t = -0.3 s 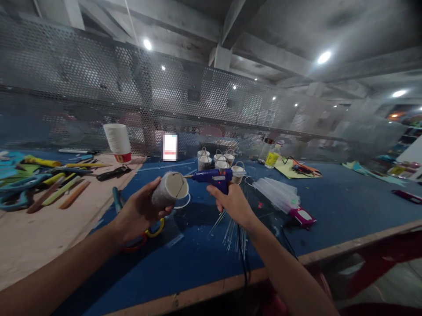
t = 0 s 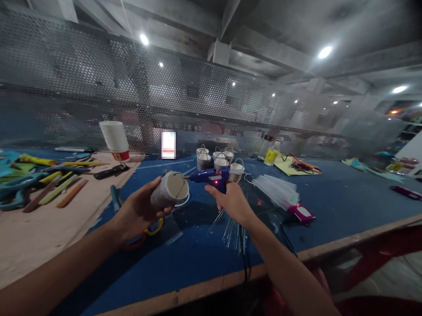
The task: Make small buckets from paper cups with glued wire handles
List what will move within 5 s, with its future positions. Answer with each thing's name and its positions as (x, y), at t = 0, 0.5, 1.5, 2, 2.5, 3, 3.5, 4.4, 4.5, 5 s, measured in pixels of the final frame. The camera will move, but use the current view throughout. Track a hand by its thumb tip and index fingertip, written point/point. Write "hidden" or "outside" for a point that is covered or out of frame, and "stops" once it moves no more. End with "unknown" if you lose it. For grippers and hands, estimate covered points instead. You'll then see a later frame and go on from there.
gray wrapped paper cup with wire handle: (170, 190) (167, 186) (158, 179) (163, 181) (168, 183) (169, 181) (168, 180) (164, 176) (165, 177) (167, 177)
left hand: (164, 182)/(173, 179) (160, 180)/(173, 178) (150, 174)/(165, 171) unknown
right hand: (206, 185)/(215, 198) (211, 182)/(218, 198) (210, 187)/(220, 204) (211, 184)/(223, 202) (208, 189)/(219, 200) (207, 189)/(212, 195) (207, 189)/(212, 197) (209, 187)/(220, 206) (210, 184)/(217, 204) (205, 191)/(216, 207)

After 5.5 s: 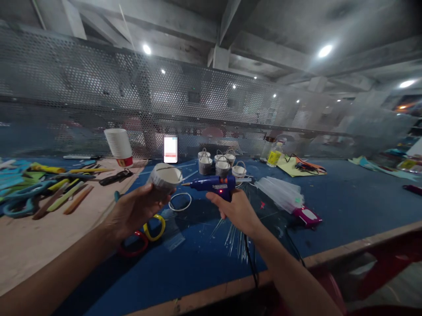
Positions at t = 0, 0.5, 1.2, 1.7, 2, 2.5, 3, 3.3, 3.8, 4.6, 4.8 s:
blue hot glue gun: (216, 185) (215, 186) (217, 184) (214, 187) (214, 187) (215, 187) (213, 191) (211, 192) (216, 181) (211, 189) (210, 191)
left hand: (156, 185)/(165, 173) (162, 197)/(169, 176) (155, 185)/(167, 175) (157, 188)/(168, 173) (158, 191)/(168, 174) (158, 191)/(167, 170) (156, 189)/(165, 170) stops
right hand: (209, 195)/(222, 215) (207, 194)/(221, 215) (209, 192)/(217, 206) (206, 194)/(211, 199) (207, 195)/(211, 200) (207, 196)/(212, 203) (205, 198)/(209, 204) (204, 200)/(209, 209) (209, 187)/(210, 203) (201, 197)/(213, 218) (201, 199)/(210, 212)

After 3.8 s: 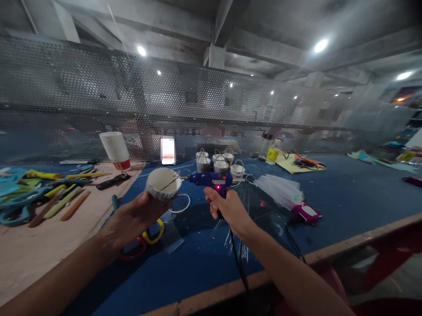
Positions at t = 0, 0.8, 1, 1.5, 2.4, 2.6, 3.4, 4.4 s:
blue hot glue gun: (214, 182) (208, 190) (207, 192) (214, 183) (209, 189) (208, 189) (207, 187) (213, 182)
left hand: (151, 190)/(162, 177) (152, 191)/(161, 174) (151, 189)/(158, 172) (150, 188)/(157, 172) (152, 183)/(166, 179) (151, 181)/(164, 177) (145, 180)/(152, 175) (169, 200)/(170, 179)
right hand: (206, 188)/(208, 203) (199, 198)/(212, 218) (198, 200)/(209, 213) (204, 190)/(212, 214) (199, 195)/(207, 217) (199, 196)/(207, 218) (202, 193)/(201, 208) (217, 184)/(210, 188)

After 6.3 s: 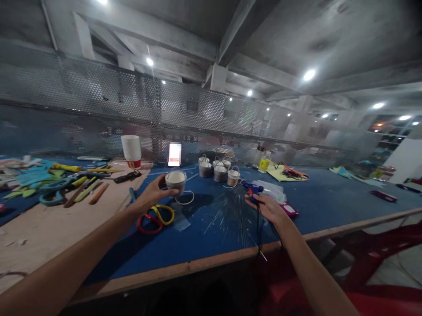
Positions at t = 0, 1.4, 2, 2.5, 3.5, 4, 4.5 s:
gray wrapped paper cup with wire handle: (175, 183) (194, 182) (197, 182) (194, 186) stops
left hand: (179, 190)/(176, 177) (200, 184)/(196, 178) (192, 190)/(191, 182) (193, 194)/(194, 183) (191, 198)/(187, 182) (190, 197)/(187, 182) (191, 194)/(185, 177)
right hand: (253, 196)/(253, 194) (191, 197)/(200, 175) (196, 199)/(194, 181) (195, 203)/(191, 186) (199, 176)/(199, 172) (202, 174)/(199, 170) (191, 190)/(197, 174)

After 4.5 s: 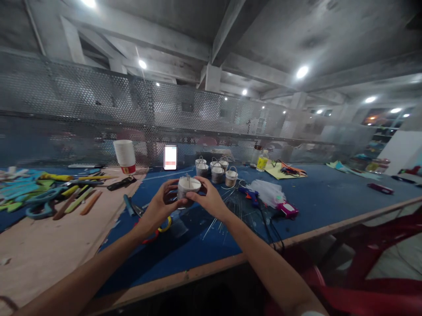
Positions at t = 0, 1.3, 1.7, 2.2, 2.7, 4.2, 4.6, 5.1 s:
gray wrapped paper cup with wire handle: (189, 190) (189, 194) (188, 193) (186, 197) stops
left hand: (187, 199)/(181, 181) (180, 202)/(179, 182) (177, 182)/(177, 187) (180, 190)/(176, 191) (181, 184)/(178, 188) (189, 210)/(185, 188) stops
right hand: (187, 194)/(193, 177) (190, 199)/(192, 181) (188, 202)/(192, 180) (185, 209)/(190, 184) (186, 207)/(191, 184) (188, 189)/(184, 179) (192, 185)/(184, 179) (194, 184)/(188, 183)

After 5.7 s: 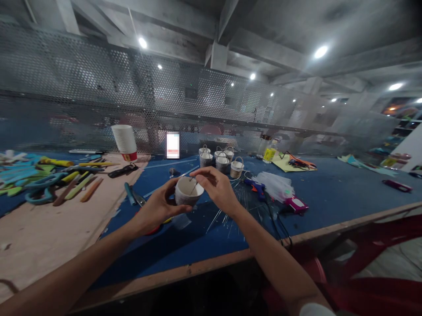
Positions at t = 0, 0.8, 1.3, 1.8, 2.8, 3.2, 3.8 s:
gray wrapped paper cup with wire handle: (189, 191) (189, 192) (189, 193) (189, 194) (188, 200) (187, 200) (188, 204)
left hand: (191, 206)/(188, 181) (190, 206)/(188, 181) (191, 208)/(189, 182) (190, 208)/(187, 180) (186, 215)/(193, 187) (181, 213)/(188, 186) (182, 216)/(190, 188)
right hand: (198, 177)/(193, 175) (201, 175)/(193, 172) (200, 180)/(189, 176) (201, 179)/(190, 176) (194, 181)/(196, 181) (195, 182)/(194, 182) (198, 187)/(196, 186)

